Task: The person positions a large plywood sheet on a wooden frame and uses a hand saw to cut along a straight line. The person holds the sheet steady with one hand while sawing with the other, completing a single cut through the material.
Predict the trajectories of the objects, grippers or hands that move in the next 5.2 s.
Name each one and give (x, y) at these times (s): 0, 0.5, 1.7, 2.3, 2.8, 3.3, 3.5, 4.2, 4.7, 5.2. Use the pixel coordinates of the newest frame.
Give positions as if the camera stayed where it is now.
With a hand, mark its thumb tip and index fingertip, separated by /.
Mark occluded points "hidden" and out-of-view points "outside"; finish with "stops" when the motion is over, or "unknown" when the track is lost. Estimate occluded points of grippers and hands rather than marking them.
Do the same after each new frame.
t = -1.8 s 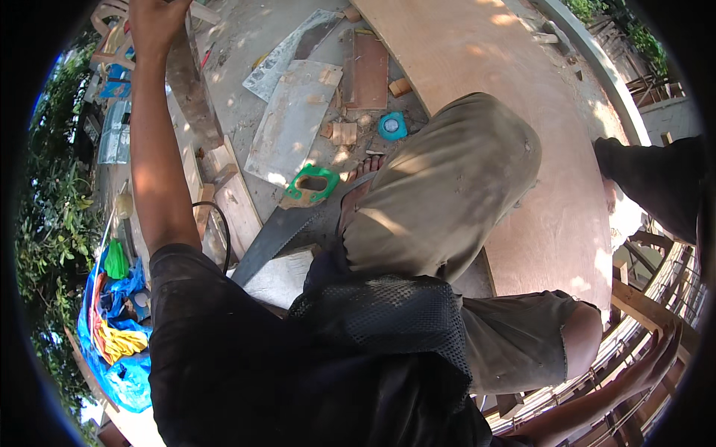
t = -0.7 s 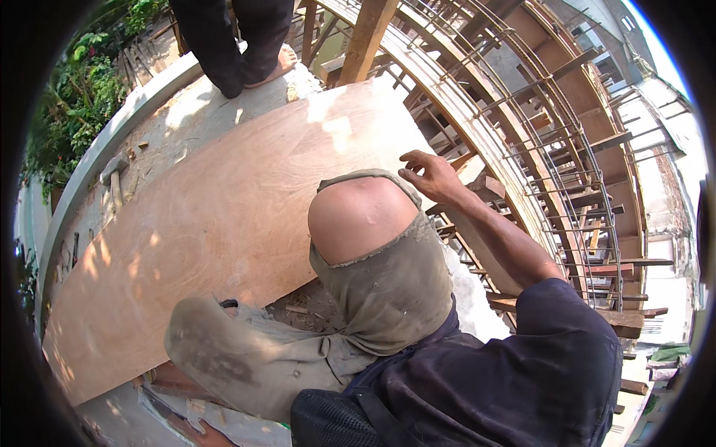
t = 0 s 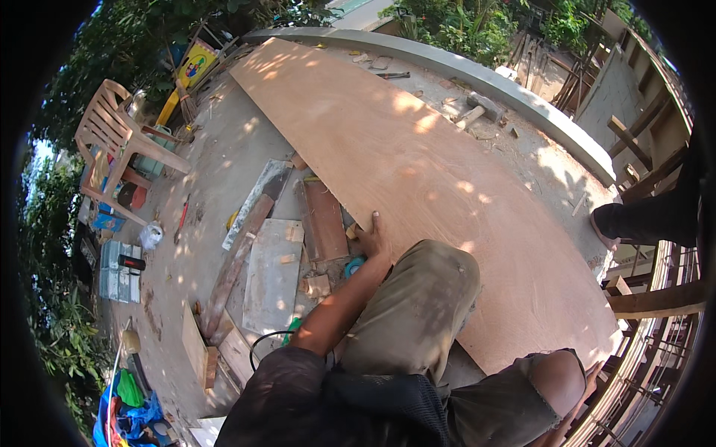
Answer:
framed plywood panel: (408, 173) (412, 164) (445, 156) (459, 167) (459, 167) (459, 167) (459, 167) (534, 174) (553, 188) (593, 177)
hand saw with green handle: (291, 333) (291, 333) (291, 333) (291, 333) (263, 321) (599, 50) (661, 136) (586, 364) (584, 348) (613, 371)
left hand: (375, 210)/(355, 220) (373, 172)/(338, 181) (477, 185)/(464, 172) (259, 328)/(254, 327) (287, 325)/(282, 315) unknown
right hand: (584, 369)/(594, 366) (583, 323)/(592, 319) (594, 248)/(602, 240) (592, 273)/(598, 267) (661, 236)/(657, 221) (680, 237)/(673, 201) unknown

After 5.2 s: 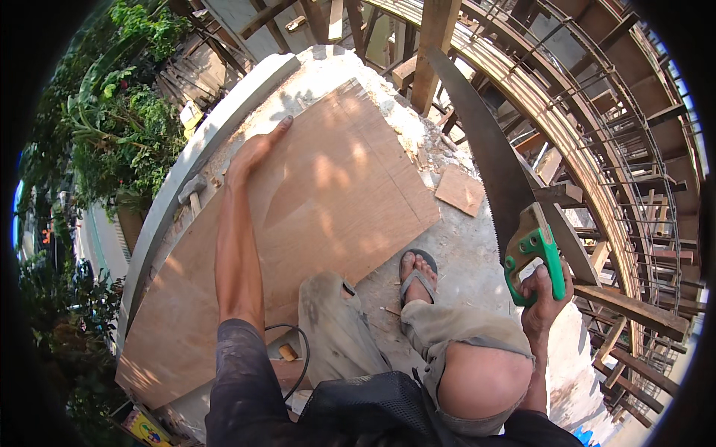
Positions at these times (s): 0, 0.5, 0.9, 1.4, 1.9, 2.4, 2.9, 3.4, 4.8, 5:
framed plywood panel: (263, 240) (197, 302) (191, 333) (189, 312) (204, 308) (189, 321) (189, 343) (210, 346) (174, 332) (125, 335)
hand saw with green handle: (503, 190) (593, 375) outside (592, 297) (452, 246) (377, 259) (400, 245) (346, 338) stops
left hand: (290, 125)/(281, 148) (267, 168)/(248, 175) (254, 199)/(235, 195) (248, 196)/(224, 193) (277, 185)/(244, 187) (256, 196)/(237, 201) (263, 211)/(234, 208) (300, 206)/(272, 204) (178, 383)/(190, 367) (148, 400)/(160, 379)
right hand: (538, 268)/(541, 263) (575, 435)/(581, 421) outside (582, 417)/(584, 407) (521, 256)/(530, 242) (436, 259)/(446, 246) (452, 285)/(459, 253) (377, 236)/(398, 205) (388, 93)/(398, 92) outside

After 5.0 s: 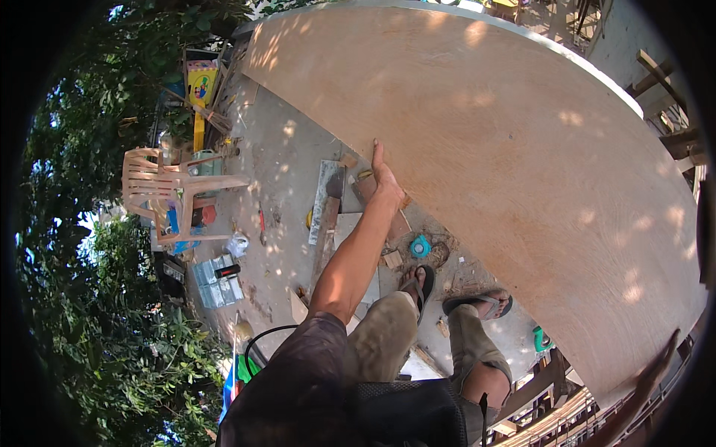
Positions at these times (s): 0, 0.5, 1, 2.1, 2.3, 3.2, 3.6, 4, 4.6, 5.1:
framed plywood panel: (470, 123) outside (304, 20) hidden hidden hidden hidden hidden hidden hidden
left hand: (372, 141)/(395, 139) (206, 148)/(264, 135) unknown

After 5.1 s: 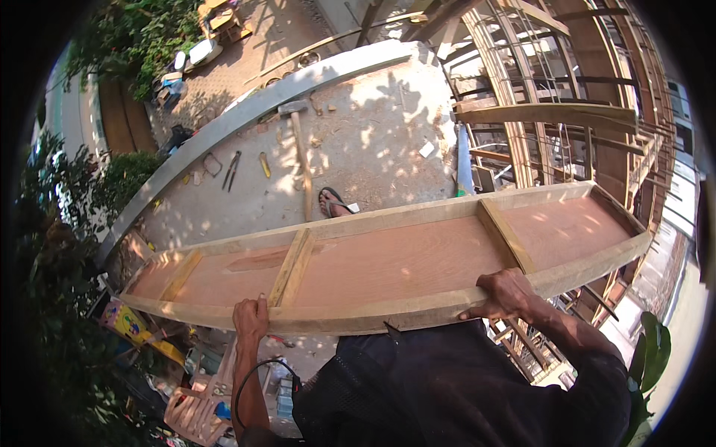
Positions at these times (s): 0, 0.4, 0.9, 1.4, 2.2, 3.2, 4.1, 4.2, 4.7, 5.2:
framed plywood panel: (347, 268) (217, 351) (166, 309) (164, 277) (243, 181) (407, 133) (444, 148) (435, 148) (420, 129) (423, 148)
hand saw with green handle: (463, 162) (463, 162) (463, 162) (463, 162) (463, 162) (463, 162) (463, 162) (463, 162) (463, 149) (504, 173)
left hand: (259, 296)/(256, 310) (220, 362)/(224, 370) (164, 320)/(167, 327) (154, 286)/(156, 293) (243, 205)/(237, 185) (450, 119)/(441, 95) (459, 142)/(459, 129) (453, 143)/(454, 131) (439, 135)/(441, 123) (453, 131)/(448, 113)
right hand: (467, 320)/(488, 295) (412, 386)/(438, 355) (261, 327)/(284, 305) (216, 285)/(235, 266) (248, 193)/(263, 179) (403, 124)/(401, 116) (473, 206)/(479, 193) (472, 205)/(476, 191) (458, 189)/(460, 181) (497, 192)/(498, 192)

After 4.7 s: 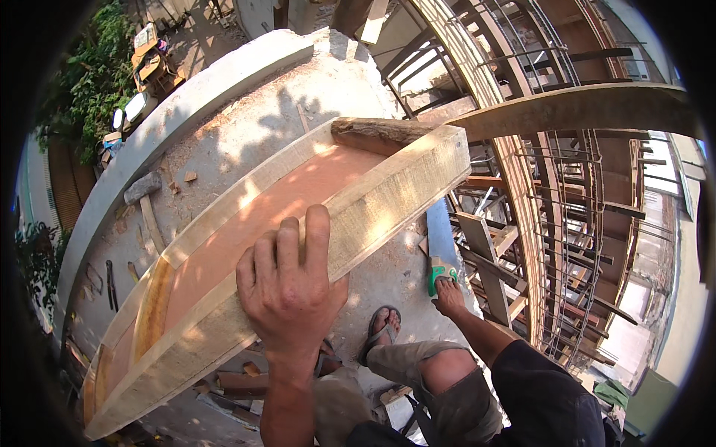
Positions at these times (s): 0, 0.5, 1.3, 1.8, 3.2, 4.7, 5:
framed plywood panel: (213, 279) (208, 427) outside outside outside (210, 445) outside
hand saw with green handle: (441, 246) (505, 249) (477, 217) (480, 187) (482, 159) (463, 125) (459, 193)
left hand: (332, 257)/(314, 209) (375, 268)/(291, 157) (438, 373)/(311, 287) (438, 329)/(258, 151) (507, 174)/(405, 12) (492, 138)/outside (471, 137)/outside
right hand: (436, 301)/(437, 285) (538, 345)/(540, 341) (555, 417)/(560, 403) (571, 399)/(577, 384) (600, 372)/(633, 343) (597, 351)/(633, 313) (572, 377)/(610, 353)

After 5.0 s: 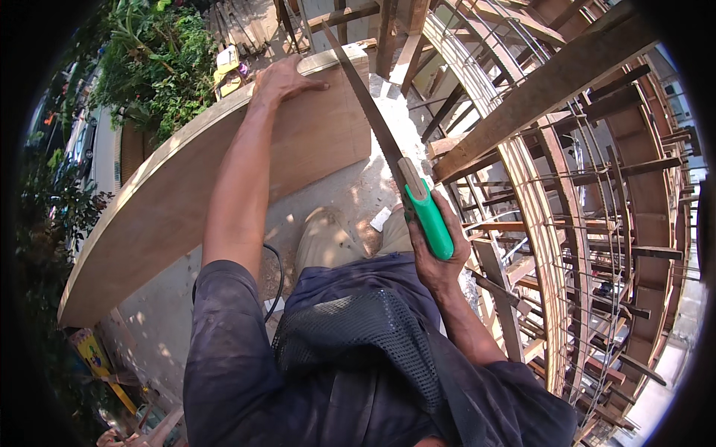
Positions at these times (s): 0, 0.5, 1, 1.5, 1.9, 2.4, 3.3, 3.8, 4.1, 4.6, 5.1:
framed plywood panel: (192, 201) (196, 212) (198, 193) (195, 173) (197, 159) (192, 172) (197, 185) (201, 184) (192, 191) (198, 184) (199, 186)
hand saw with green handle: (386, 145) (383, 135) (362, 53) (352, 16) (370, 83) (390, 136) (350, 24) (361, 53) (390, 141) (363, 83) (362, 37)
left hand: (328, 88)/(303, 57) (328, 95)/(301, 62) (331, 86)/(304, 54) (331, 73)/(306, 43) (322, 65)/(297, 41) (319, 71)/(293, 47) (332, 81)/(307, 50) (335, 85)/(310, 53) (326, 79)/(300, 54) (331, 80)/(307, 51) (336, 84)/(308, 52)
right hand: (411, 217)/(436, 183) (401, 212)/(427, 176) (378, 116)/(398, 86) (366, 60)/(384, 36) (390, 141)/(408, 106) (410, 201)/(427, 167) (366, 81)/(384, 53) (382, 108)/(399, 80) (409, 208)/(429, 176) (386, 141)/(405, 109) (377, 98)/(397, 69)

